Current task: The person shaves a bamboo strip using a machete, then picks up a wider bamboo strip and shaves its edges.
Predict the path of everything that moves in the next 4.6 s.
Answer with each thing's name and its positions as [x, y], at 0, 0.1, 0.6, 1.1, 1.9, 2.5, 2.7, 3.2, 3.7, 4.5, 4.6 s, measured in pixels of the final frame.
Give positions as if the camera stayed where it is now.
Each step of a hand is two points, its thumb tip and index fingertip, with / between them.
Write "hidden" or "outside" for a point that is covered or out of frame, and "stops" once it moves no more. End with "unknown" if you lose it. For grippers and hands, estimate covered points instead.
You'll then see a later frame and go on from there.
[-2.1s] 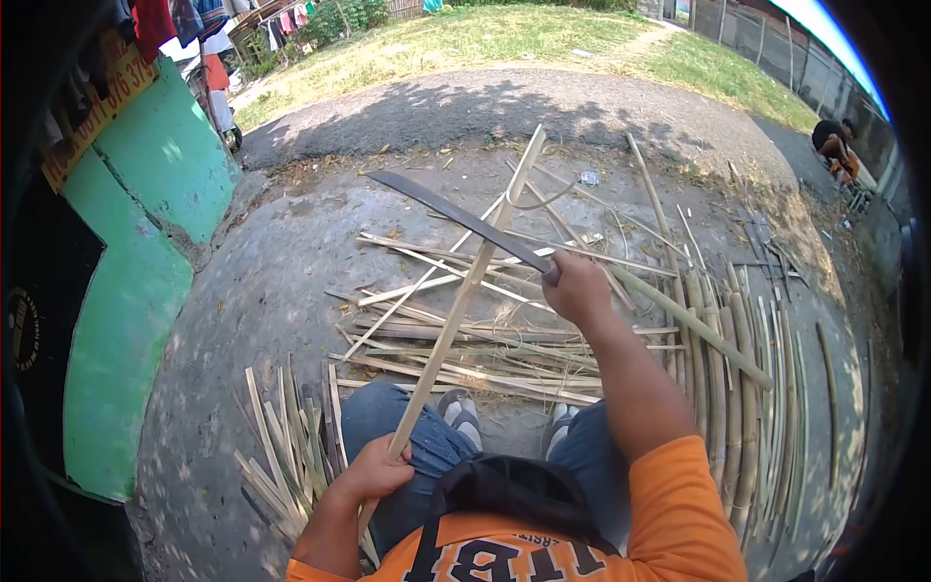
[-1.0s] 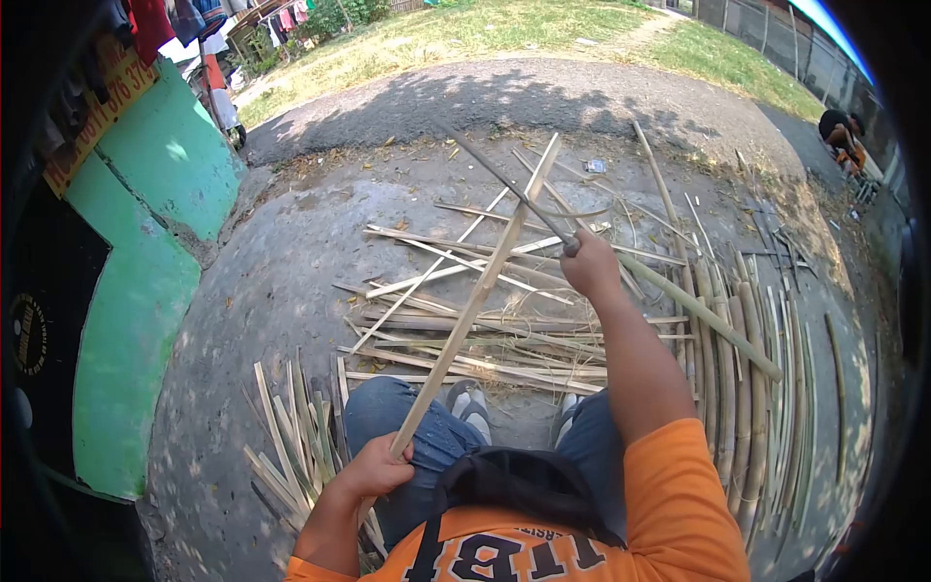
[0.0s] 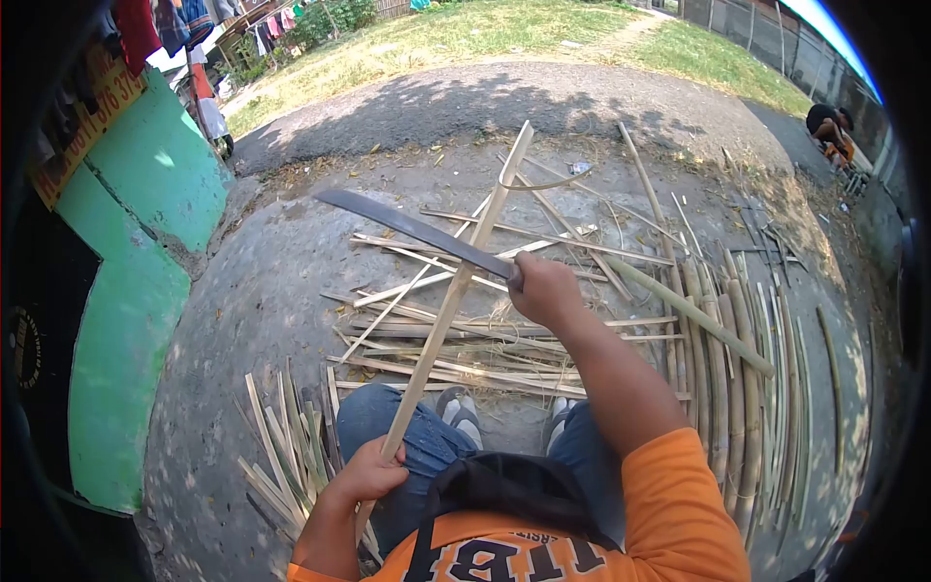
machete: [425, 233] [391, 317] [469, 203] [529, 191] [349, 272] [286, 373] [273, 365] [277, 430] [291, 421] [376, 299] [426, 209]
long flat bamboo strip: [439, 329] [433, 335] [445, 332] [449, 341] [438, 331] [423, 355] [411, 346] [406, 357] [408, 357] [399, 347] [397, 348]
left hand: [408, 475]/[400, 462] [407, 474]/[398, 461] [408, 475]/[399, 462] [408, 479]/[400, 466] [395, 502]/[383, 492] [393, 519]/[381, 514] [381, 516]/[372, 497] [379, 462]/[392, 421] [406, 464]/[390, 460] [387, 418]/[382, 445] [385, 420]/[381, 446]
right hand: [514, 276]/[521, 272] [487, 302]/[492, 298] [542, 262]/[547, 259] [571, 255]/[576, 253] [468, 342]/[482, 324] [433, 405]/[431, 379] [415, 407]/[410, 384] [411, 425]/[398, 398] [422, 420]/[406, 391] [496, 295]/[503, 288] [524, 261]/[533, 256]

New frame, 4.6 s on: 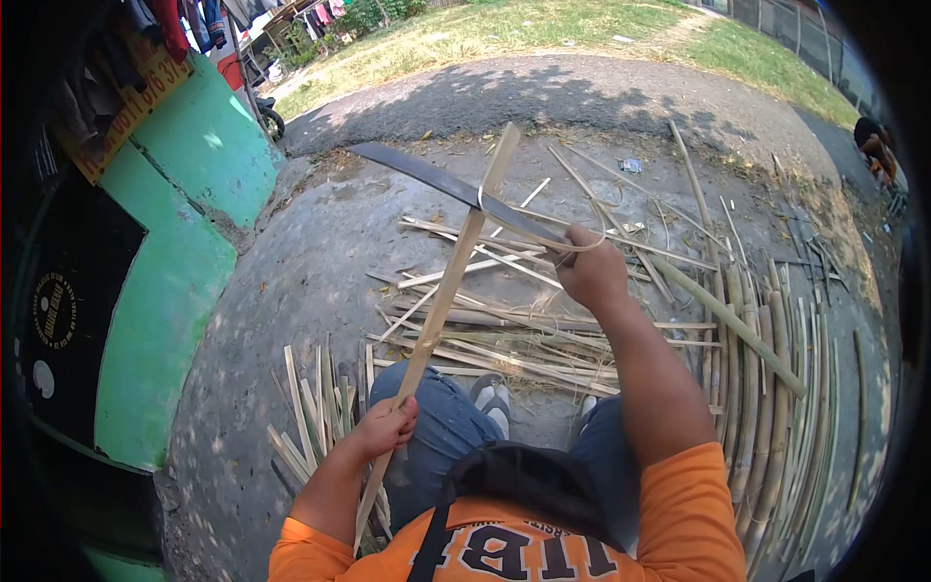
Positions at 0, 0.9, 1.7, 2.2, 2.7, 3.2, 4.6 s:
machete: [468, 194] [417, 288] [414, 323] [413, 320] [478, 233] [477, 215] [487, 212]
long flat bamboo strip: [432, 327] [431, 346] [437, 368] [425, 371] [431, 378] [424, 369] [434, 372]
left hand: [413, 396]/[406, 422] [411, 414]/[410, 435] [417, 441]/[410, 460] [409, 443]/[406, 461] [413, 444]/[409, 460] stops
right hand: [562, 251]/[572, 247] [524, 294]/[531, 290] [518, 302]/[525, 299] [511, 312]/[515, 308] [560, 270]/[565, 274] [559, 260]/[562, 262] [560, 266]/[566, 266]

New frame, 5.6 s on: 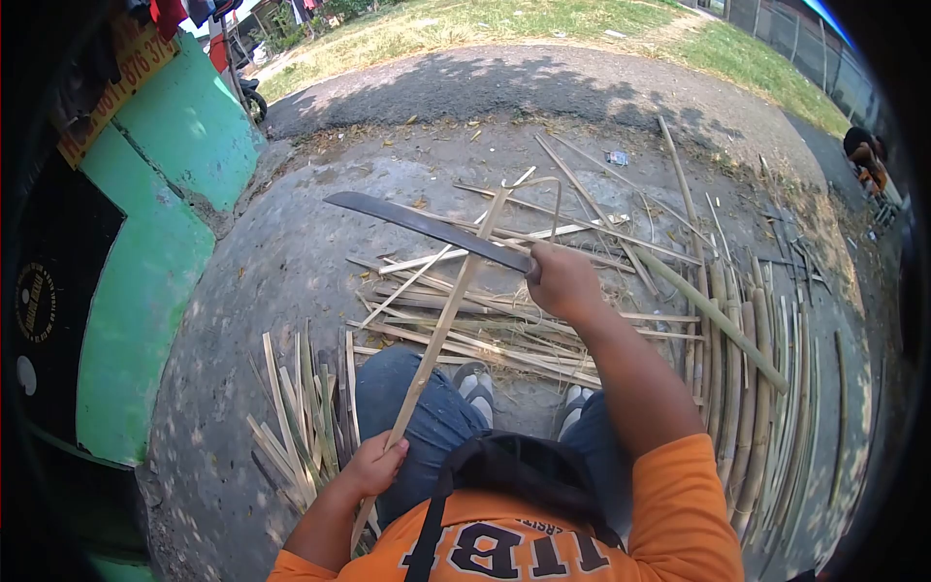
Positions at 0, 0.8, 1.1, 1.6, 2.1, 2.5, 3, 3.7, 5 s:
machete: [436, 228] [460, 243] [515, 210] [550, 174] [546, 171] [542, 149] [505, 115] [358, 186] [409, 312]
long flat bamboo strip: [429, 356] [447, 361] [440, 351] [447, 333] [362, 284] [158, 340] [165, 350] [225, 346] [387, 422]
left hand: [404, 441]/[404, 457] [410, 445]/[407, 455] [404, 447]/[402, 459] [393, 451]/[398, 466] [317, 389]/[338, 412] [43, 330]/[96, 291] unknown
right hand: [532, 270]/[537, 266] [548, 278]/[547, 273] [565, 267]/[569, 263] [582, 252]/[587, 250] [581, 256]/[585, 251] [573, 246]/[582, 247] [544, 250]/[566, 257] [452, 316]/[463, 236] [483, 355]/[479, 324]

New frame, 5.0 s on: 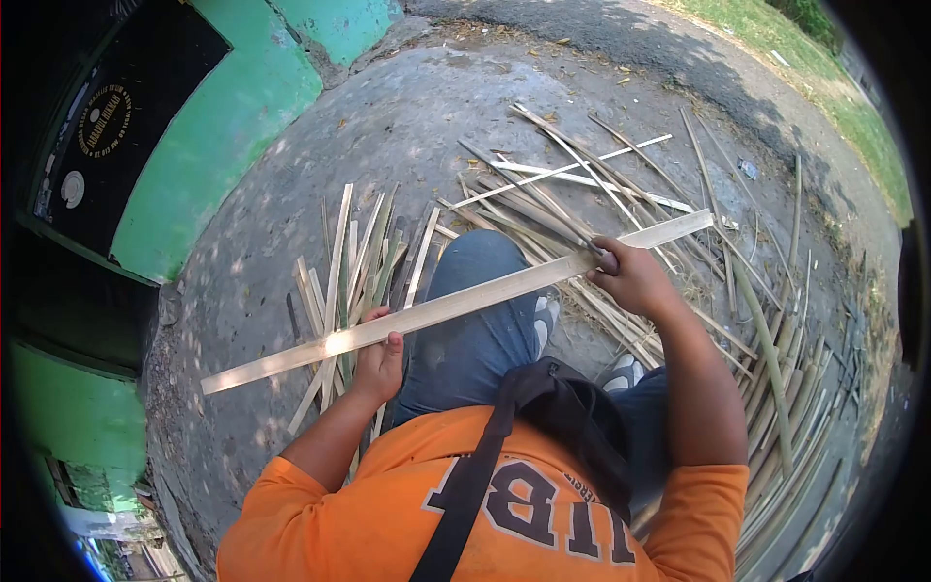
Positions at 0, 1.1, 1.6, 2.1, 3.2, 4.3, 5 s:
machete: [535, 201] [518, 175] [511, 202] [491, 237] [483, 225] [519, 163] [561, 173]
long flat bamboo strip: [465, 301] [529, 247] [551, 206] [581, 201] [585, 179] [583, 161] [594, 194]
left hand: [393, 335]/[389, 312] [430, 334]/[420, 338] [456, 323]/[438, 330] [487, 319]/[458, 315] [499, 281]/[471, 275] [476, 290]/[459, 295] [472, 301]/[454, 306]
right hand: [592, 275]/[597, 244] [606, 260]/[615, 198] [626, 250]/[634, 244] [620, 257]/[627, 251] [622, 245]/[629, 233] [647, 232]/[653, 223] [689, 228]/[692, 219]

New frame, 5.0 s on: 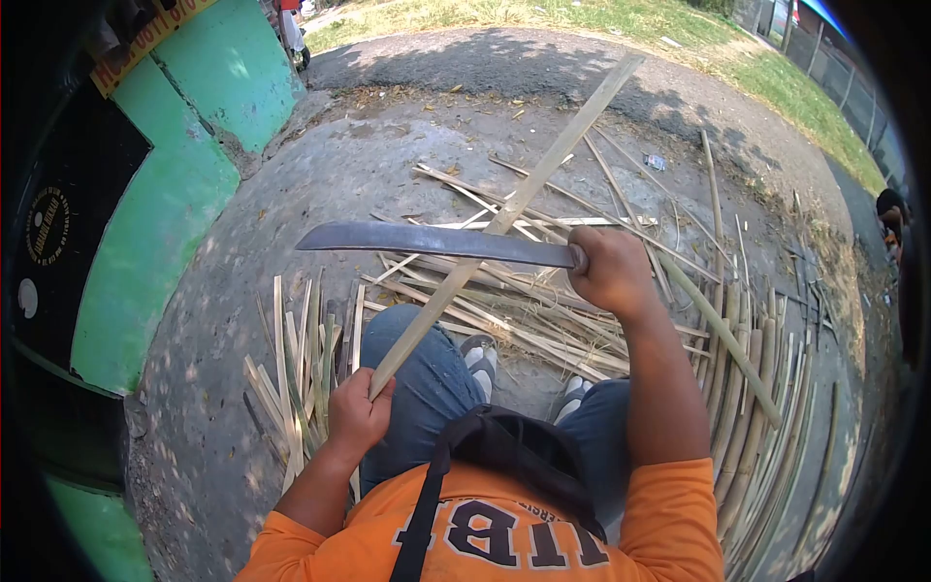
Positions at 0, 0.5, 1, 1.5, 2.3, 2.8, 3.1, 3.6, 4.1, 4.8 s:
machete: [444, 242] [445, 250] [468, 231] [443, 221] [476, 188] [480, 175] [447, 204] [468, 175] [497, 164] [463, 191]
right hand: [578, 255]/[580, 246] [574, 260]/[573, 251] [589, 248]/[590, 241] [566, 255]/[567, 243] [581, 241]/[583, 232] [578, 241]/[581, 235] [566, 253]/[568, 242] [572, 243]/[576, 235] [587, 240]/[591, 231] [565, 268]/[570, 240]

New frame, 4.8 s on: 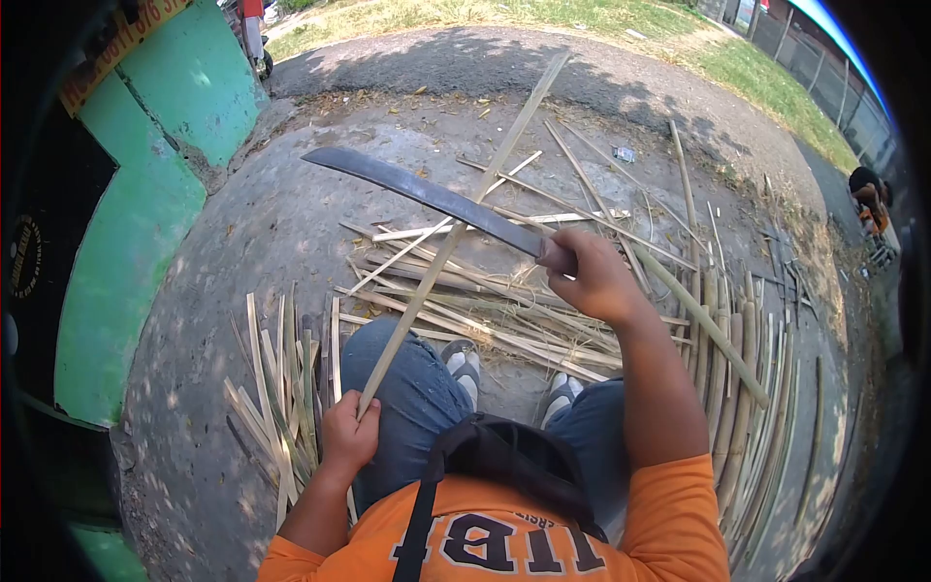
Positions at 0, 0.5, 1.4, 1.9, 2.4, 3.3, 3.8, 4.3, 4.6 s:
machete: [439, 199] [434, 211] [470, 171] [479, 159] [412, 272] [521, 127] [417, 270] [474, 153] [427, 281]
long flat bamboo strip: [442, 255] [433, 258] [446, 263] [452, 261] [454, 263] [465, 269] [465, 267] [468, 265] [478, 266]
right hand: [549, 274]/[553, 245] [546, 265]/[560, 252] [562, 227]/[579, 231] [570, 222]/[583, 224] [532, 256]/[544, 251] [588, 215]/[603, 221] [546, 251]/[553, 242] [578, 224]/[590, 220] [558, 240]/[567, 237]

